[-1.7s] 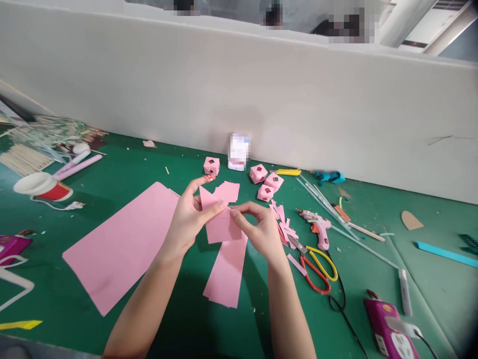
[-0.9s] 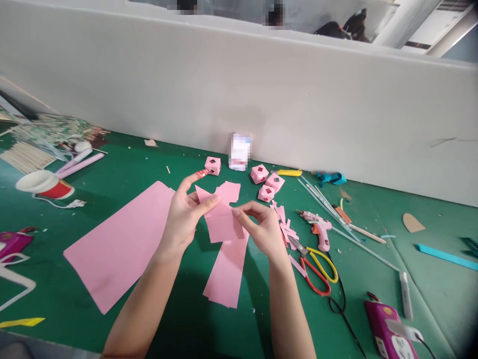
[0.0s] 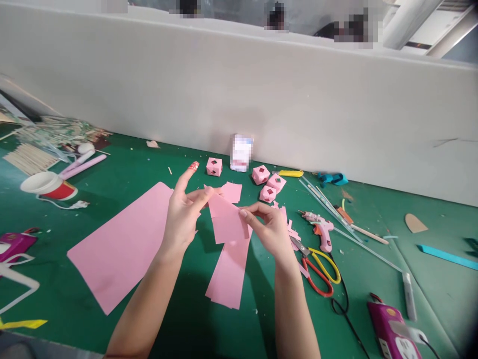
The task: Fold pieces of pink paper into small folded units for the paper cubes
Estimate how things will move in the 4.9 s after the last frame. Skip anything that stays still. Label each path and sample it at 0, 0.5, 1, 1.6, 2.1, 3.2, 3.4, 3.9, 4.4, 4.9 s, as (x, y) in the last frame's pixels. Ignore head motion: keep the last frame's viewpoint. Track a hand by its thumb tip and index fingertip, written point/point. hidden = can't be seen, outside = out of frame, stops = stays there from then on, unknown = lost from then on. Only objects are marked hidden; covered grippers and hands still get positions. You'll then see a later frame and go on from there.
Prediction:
creased pink paper piece: (228, 218) (229, 223) (228, 217) (226, 208) (231, 214) (234, 212) (233, 212) (231, 213) (233, 216) (236, 218)
left hand: (215, 186)/(196, 165) (211, 185)/(190, 161) (207, 182)/(191, 162) (215, 191)/(203, 172) (222, 197)/(210, 175) (234, 210)/(218, 178) (230, 204)/(215, 178) (230, 202)/(216, 180) (231, 204)/(219, 180) (233, 207)/(222, 183)
right hand: (240, 209)/(241, 217) (243, 209)/(243, 218) (245, 207)/(247, 220) (246, 215)/(246, 191) (242, 216)/(240, 203) (249, 207)/(245, 207) (245, 210)/(243, 206) (245, 210)/(244, 209) (246, 210)/(245, 212) (245, 211)/(244, 213)

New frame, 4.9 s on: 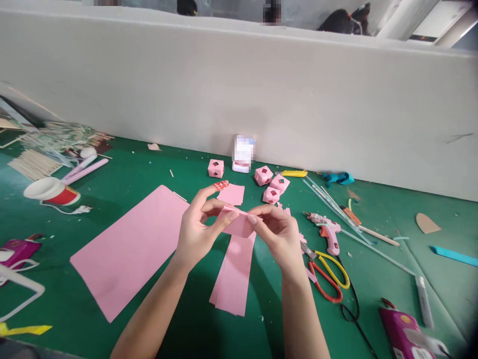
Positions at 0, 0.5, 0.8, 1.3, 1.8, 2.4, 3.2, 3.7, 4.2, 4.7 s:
creased pink paper piece: (240, 223) (241, 227) (241, 219) (244, 222) (246, 226) (248, 228) (245, 227) (242, 223) (239, 227) (228, 220)
left hand: (237, 212)/(224, 186) (241, 215)/(231, 192) (235, 209)/(228, 187) (234, 210)/(228, 192) (238, 218)/(228, 192) (242, 223)/(234, 197) (243, 222)/(237, 192) (240, 216)/(226, 185) (239, 215)/(228, 192) (222, 202)/(203, 182)
right hand: (249, 216)/(247, 217) (247, 217)/(246, 219) (254, 211)/(253, 215) (257, 209)/(255, 215) (249, 213)/(249, 214) (247, 213)/(245, 215) (245, 215)/(245, 218) (246, 215)/(244, 216) (244, 223)/(243, 225) (276, 214)/(273, 217)

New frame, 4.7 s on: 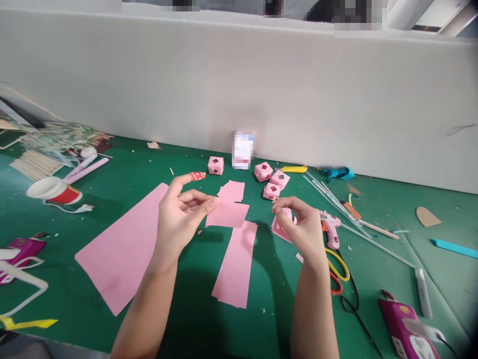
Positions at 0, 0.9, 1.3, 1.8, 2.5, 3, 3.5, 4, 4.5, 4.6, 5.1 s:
creased pink paper piece: (228, 214) (235, 216) (243, 210) (240, 213) (236, 211) (236, 218) (259, 205) (240, 207) (225, 202) (225, 202) (227, 220)
left hand: (222, 197)/(203, 178) (236, 210)/(236, 183) (215, 199)/(217, 177) (234, 209)/(226, 176) (227, 207)/(223, 175) (233, 210)/(230, 178) (211, 198)/(204, 171) (221, 197)/(217, 180) (225, 201)/(216, 179) (226, 202)/(216, 179) (231, 211)/(223, 183)
right hand: (275, 208)/(273, 211) (243, 213)/(240, 214) (259, 205)/(255, 206) (250, 210)/(245, 209) (263, 211)/(261, 211) (243, 214)/(240, 216) (277, 203)/(273, 204) (257, 206)/(251, 201) (236, 220)/(231, 203) (234, 219)/(234, 197) (242, 212)/(241, 196)

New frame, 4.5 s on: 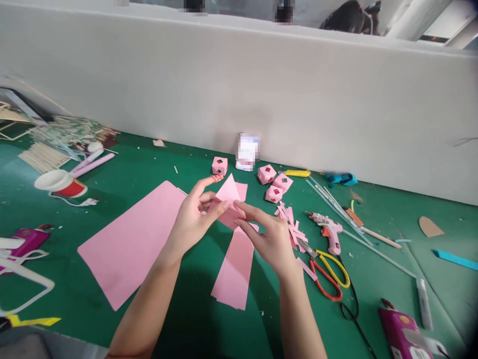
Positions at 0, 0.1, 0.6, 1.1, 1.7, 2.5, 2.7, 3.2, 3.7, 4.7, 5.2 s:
creased pink paper piece: (230, 202) (229, 203) (231, 220) (240, 215) (231, 223) (235, 224) (232, 217) (237, 216) (235, 225) (237, 215) (231, 220)
left hand: (231, 201)/(221, 179) (231, 203)/(222, 180) (235, 212)/(229, 184) (227, 205)/(227, 183) (229, 209)/(238, 209) (239, 214)/(237, 203) (226, 208)/(223, 201) (232, 213)/(228, 200) (236, 220)/(242, 199) (231, 198)/(230, 193) (235, 211)/(230, 190)
right hand: (239, 221)/(235, 204) (237, 220)/(238, 198) (246, 213)/(245, 198) (255, 221)/(252, 218) (239, 218)/(241, 209) (243, 219)/(242, 222) (256, 218)/(253, 218) (248, 216)/(246, 215) (246, 223)/(243, 226) (255, 214)/(248, 212) (254, 218)/(242, 216)

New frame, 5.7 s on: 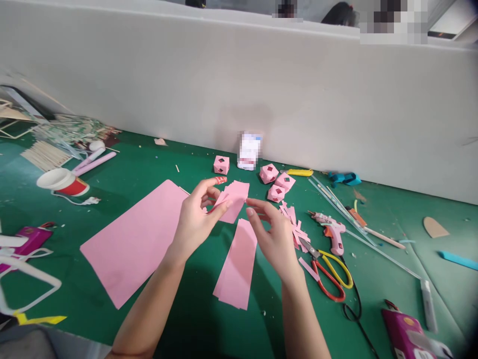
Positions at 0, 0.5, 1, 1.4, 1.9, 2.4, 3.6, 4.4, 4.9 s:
creased pink paper piece: (232, 205) (245, 206) (245, 210) (244, 221) (243, 227) (243, 228) (240, 220) (234, 217) (220, 210)
left hand: (231, 199)/(223, 182) (249, 216)/(240, 187) (234, 209)/(237, 186) (238, 211)/(238, 196) (243, 213)/(236, 193) (245, 213)/(236, 197) (240, 217)/(234, 198) (241, 211)/(233, 199) (230, 204)/(223, 191)
right hand: (249, 209)/(244, 203) (246, 210)/(249, 194) (257, 206)/(251, 208) (253, 206)/(251, 212) (246, 211)/(244, 215) (248, 209)/(245, 213) (253, 207)/(250, 211) (262, 203)/(264, 223) (263, 201)/(255, 211)

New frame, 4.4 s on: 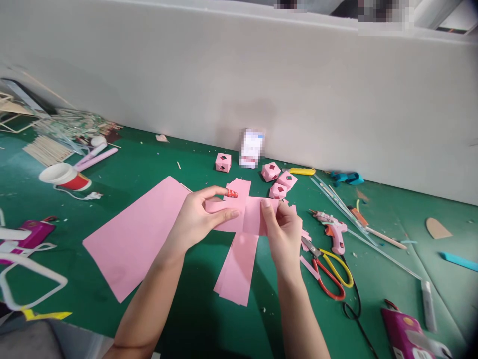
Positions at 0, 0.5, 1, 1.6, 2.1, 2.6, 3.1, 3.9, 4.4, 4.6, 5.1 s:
creased pink paper piece: (236, 214) (222, 208) (218, 200) (213, 198) (220, 198) (249, 221) (244, 216) (247, 225) (266, 219) (283, 227) (291, 234)
small pink paper square: (258, 215) (255, 208) (260, 197) (291, 194) (244, 209) stops
left hand: (243, 209)/(235, 197) (232, 202)/(225, 189) (227, 203)/(221, 180) (222, 200)/(215, 176) (217, 204)/(221, 175) (252, 245)/(251, 193) (252, 222)/(245, 186) (241, 213)/(243, 195) (236, 211)/(243, 196) (240, 228)/(247, 208) (239, 217)/(240, 197)
right hand: (265, 201)/(266, 221) (266, 199)/(257, 209) (258, 205)/(259, 200) (289, 201)/(299, 190) (257, 202)/(266, 190) (249, 206)/(248, 201) (253, 216)/(256, 207) (253, 212)/(250, 221) (280, 213)/(276, 210) (294, 227)/(291, 225) (289, 237)/(300, 238)

